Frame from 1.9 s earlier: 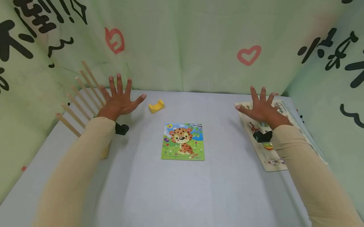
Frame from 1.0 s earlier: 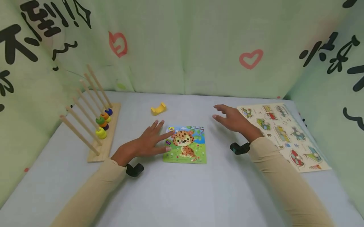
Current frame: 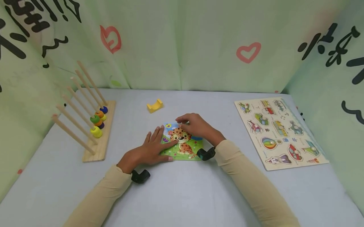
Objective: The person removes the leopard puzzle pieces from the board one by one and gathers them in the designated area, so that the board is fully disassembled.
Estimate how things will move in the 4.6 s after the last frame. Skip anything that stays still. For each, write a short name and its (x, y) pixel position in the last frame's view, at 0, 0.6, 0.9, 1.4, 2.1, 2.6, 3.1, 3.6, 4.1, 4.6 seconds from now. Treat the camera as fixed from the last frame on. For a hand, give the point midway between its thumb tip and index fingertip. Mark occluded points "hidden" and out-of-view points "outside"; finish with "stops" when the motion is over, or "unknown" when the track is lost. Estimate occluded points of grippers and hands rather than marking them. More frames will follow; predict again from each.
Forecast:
puzzle piece with yellow logo and leopard ear: (171, 130) (171, 129) (171, 128) (171, 130) (171, 130) (186, 129) (205, 128) (211, 129) stops
right hand: (182, 122) (176, 122) (175, 122) (174, 124) (176, 124) (189, 123) (209, 122) (213, 124) (213, 124) (209, 116)

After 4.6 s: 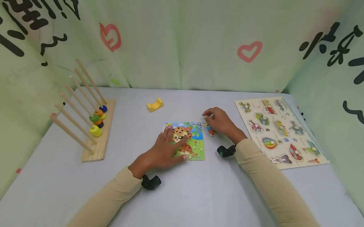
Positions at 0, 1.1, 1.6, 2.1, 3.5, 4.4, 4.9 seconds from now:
puzzle piece with leopard forehead: (184, 129) (184, 129) (183, 129) (182, 128) (203, 124) (225, 129) (225, 128)
right hand: (209, 116) (186, 119) (185, 119) (184, 124) (208, 118) (228, 124) (227, 125)

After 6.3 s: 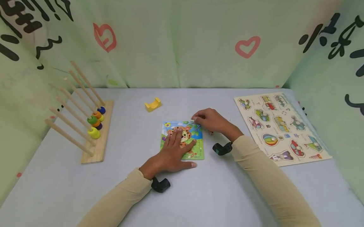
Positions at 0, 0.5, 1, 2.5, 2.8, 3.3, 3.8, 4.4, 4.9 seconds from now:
puzzle piece with blue sky and branches: (195, 129) (195, 129) (195, 130) (193, 128) (196, 127) (214, 126) (230, 127) (241, 129) (240, 129)
right hand: (198, 119) (193, 120) (193, 121) (194, 125) (198, 123) (216, 121) (232, 121) (243, 123) (241, 122)

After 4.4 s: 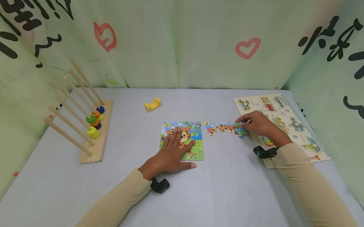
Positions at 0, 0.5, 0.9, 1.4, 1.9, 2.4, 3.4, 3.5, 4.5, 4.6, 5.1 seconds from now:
right hand: (242, 124) (240, 123) (241, 123) (241, 123) (240, 124) (239, 113) (194, 118) (190, 119) (172, 132) stops

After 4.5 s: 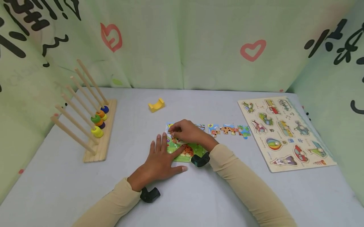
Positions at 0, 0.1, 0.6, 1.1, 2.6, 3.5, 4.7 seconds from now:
puzzle piece with flowers and leopard cheek: (173, 141) (173, 141) (173, 140) (174, 138) (204, 135) (216, 143) hidden
right hand: (176, 133) (176, 134) (175, 134) (176, 131) (206, 128) (216, 137) (194, 129)

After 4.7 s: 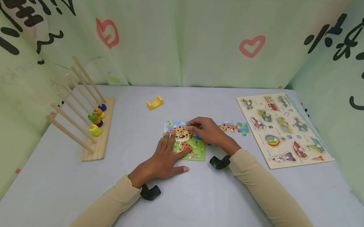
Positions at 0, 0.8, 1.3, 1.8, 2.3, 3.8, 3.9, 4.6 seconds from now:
puzzle piece with leopard face: (184, 139) (184, 139) (182, 137) (182, 136) (194, 134) (227, 140) (227, 140) (231, 142)
right hand: (193, 126) (187, 126) (186, 127) (187, 130) (196, 125) (230, 131) stops

